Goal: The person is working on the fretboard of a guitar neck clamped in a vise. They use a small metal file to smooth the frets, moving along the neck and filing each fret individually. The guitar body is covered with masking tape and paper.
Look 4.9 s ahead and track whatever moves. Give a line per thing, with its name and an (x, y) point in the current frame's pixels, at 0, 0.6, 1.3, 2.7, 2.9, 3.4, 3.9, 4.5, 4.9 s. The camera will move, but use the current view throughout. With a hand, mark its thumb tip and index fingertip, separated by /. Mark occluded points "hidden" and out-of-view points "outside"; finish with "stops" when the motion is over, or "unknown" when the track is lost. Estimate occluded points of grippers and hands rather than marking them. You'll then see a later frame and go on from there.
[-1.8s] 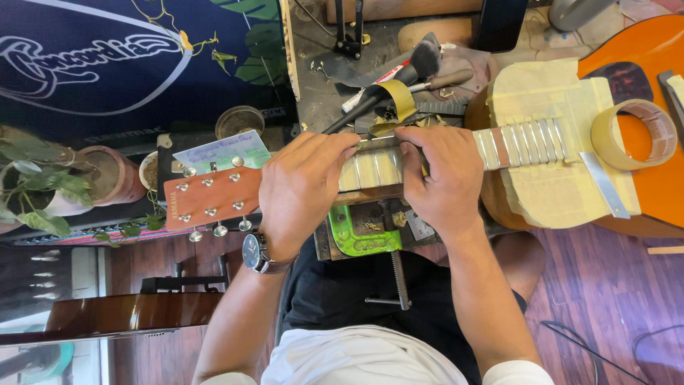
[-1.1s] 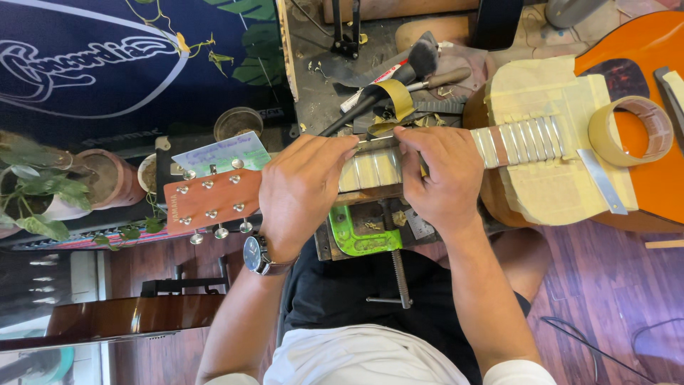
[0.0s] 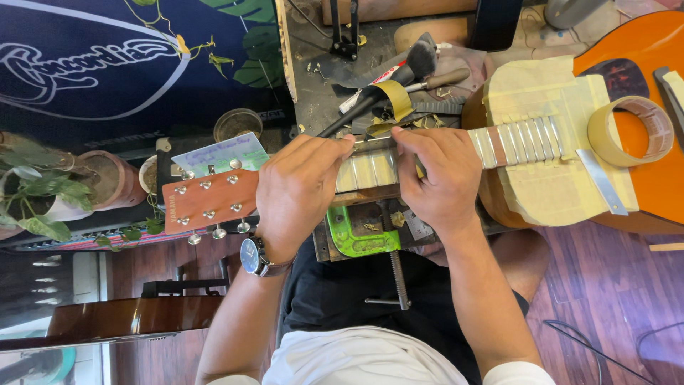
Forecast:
small flat metal file: (373, 143) (373, 144) (373, 155) (377, 168) (378, 168) (381, 179) stops
left hand: (339, 150)/(351, 153) (340, 151)/(352, 153) (343, 159)/(353, 160) (349, 171)/(359, 170) (348, 172)/(357, 171) (349, 180)/(362, 178) (351, 182)/(361, 181) stops
right hand: (410, 140)/(394, 134) (408, 142)/(395, 135) (407, 147)/(393, 145) (408, 158)/(392, 157) (410, 159)/(393, 158) (411, 169)/(397, 168) stops

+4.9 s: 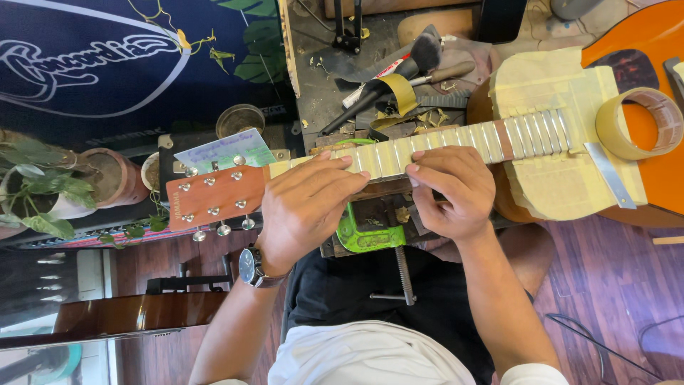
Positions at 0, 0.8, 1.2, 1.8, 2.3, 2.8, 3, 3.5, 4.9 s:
small flat metal file: (389, 179) (388, 180) (392, 176) (400, 135) (400, 137) (398, 138) (399, 138) (402, 151) (407, 169)
left hand: (357, 182)/(367, 182) (359, 184)/(367, 184) (360, 180)/(372, 180) (374, 142)/(380, 139) (374, 142)/(380, 143) (371, 146)/(380, 151) (370, 145)/(380, 150) (374, 157)/(383, 158) (378, 175)/(388, 170)
right hand: (416, 169)/(406, 170) (416, 170)/(405, 174) (426, 165)/(412, 168) (432, 134)/(420, 127) (432, 134)/(420, 126) (433, 134)/(418, 132) (433, 132)/(419, 134) (436, 146)/(423, 143) (440, 159)/(427, 156)

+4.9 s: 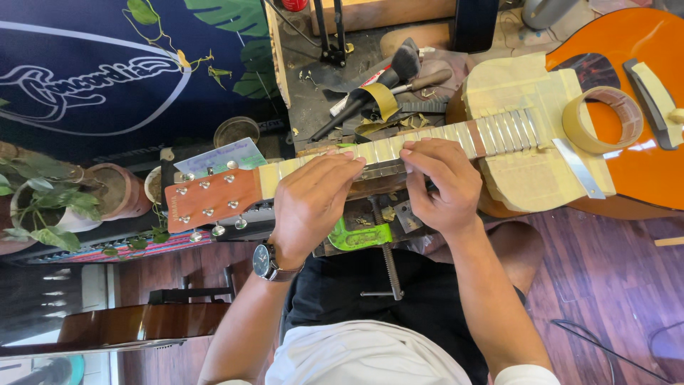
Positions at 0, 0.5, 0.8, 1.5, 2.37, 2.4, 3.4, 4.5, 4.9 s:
small flat metal file: (384, 166) (385, 169) (386, 171) (385, 173) (385, 174) (385, 174) (385, 174) (391, 134) (390, 134)
left hand: (357, 172)/(365, 167) (345, 174)/(364, 166) (349, 174)/(364, 168) (356, 181)/(367, 174) (357, 180)/(365, 176) (357, 181)/(365, 176) (359, 180)/(366, 178) (365, 140)/(373, 138) (362, 140)/(371, 138)
right hand: (414, 156)/(401, 153) (417, 156)/(404, 154) (416, 158)/(403, 156) (409, 162)/(400, 164) (412, 164)/(401, 164) (412, 163)/(401, 164) (409, 165)/(401, 164) (417, 133)/(410, 124) (417, 133)/(410, 124)

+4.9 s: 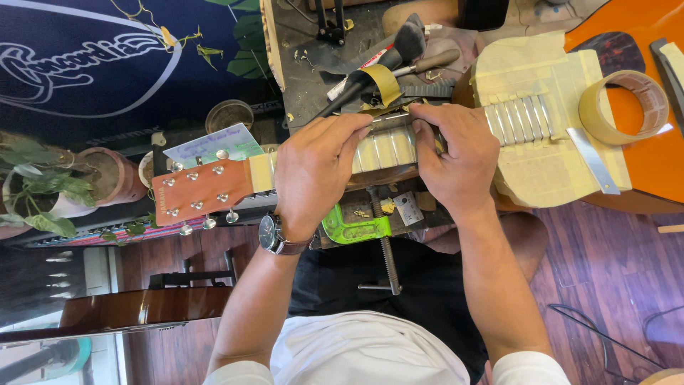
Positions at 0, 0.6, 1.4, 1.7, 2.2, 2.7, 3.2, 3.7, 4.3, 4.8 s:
small flat metal file: (391, 120) (391, 120) (392, 120) (391, 119) (392, 117) (393, 117) (392, 114) (393, 118) (394, 127) (396, 133)
right hand: (421, 119)/(413, 109) (422, 118)/(412, 111) (424, 118)/(414, 110) (423, 116)/(412, 107) (425, 115)/(412, 106) (425, 111)/(413, 110) (432, 117)/(415, 110) (430, 120)/(418, 114) (433, 125)/(417, 118) (427, 127)/(419, 123)

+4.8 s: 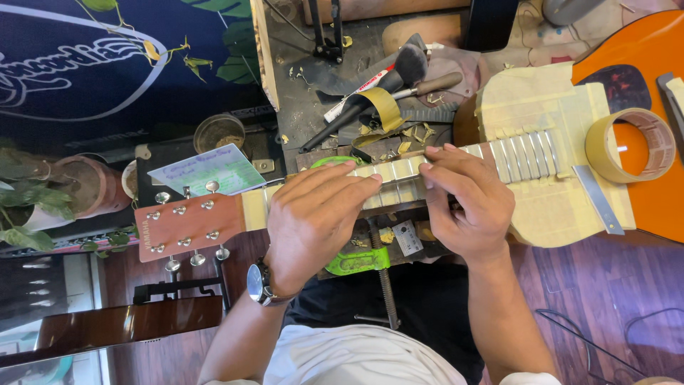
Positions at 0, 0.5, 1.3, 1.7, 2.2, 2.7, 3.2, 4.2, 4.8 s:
small flat metal file: (401, 181) (404, 192) (405, 191) (408, 197) stops
left hand: (370, 184)/(377, 186) (362, 191)/(378, 194) (369, 190)/(382, 194) (370, 200)/(384, 199) (375, 203)/(383, 201) (372, 205)/(381, 207) stops
right hand: (433, 172)/(425, 170) (432, 182)/(427, 179) (436, 181)/(427, 180) (436, 187)/(430, 188) (438, 188)/(429, 189) (434, 191)/(431, 190) (437, 193)/(429, 192) (442, 191)/(430, 192) (443, 195)/(428, 192)

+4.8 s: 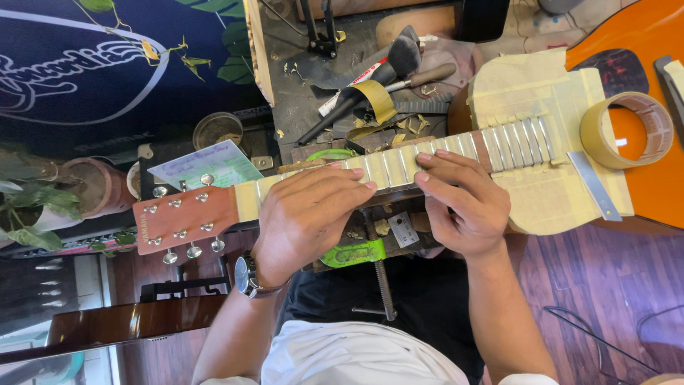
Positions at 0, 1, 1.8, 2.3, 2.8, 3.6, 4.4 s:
small flat metal file: (397, 188) (404, 144) (404, 145) (405, 145) (405, 146) (409, 159) (409, 159)
left hand: (357, 191)/(373, 193) (372, 146)/(385, 146) (366, 153)/(384, 151) (363, 157)/(383, 151) (366, 156)/(383, 154) (373, 168)/(383, 173) (377, 168)/(385, 173)
right hand: (434, 182)/(417, 179) (440, 141)/(425, 129) (444, 145)/(427, 133) (438, 147)/(427, 136) (433, 143)/(424, 136) (440, 153)/(431, 148) (443, 155)/(432, 147)

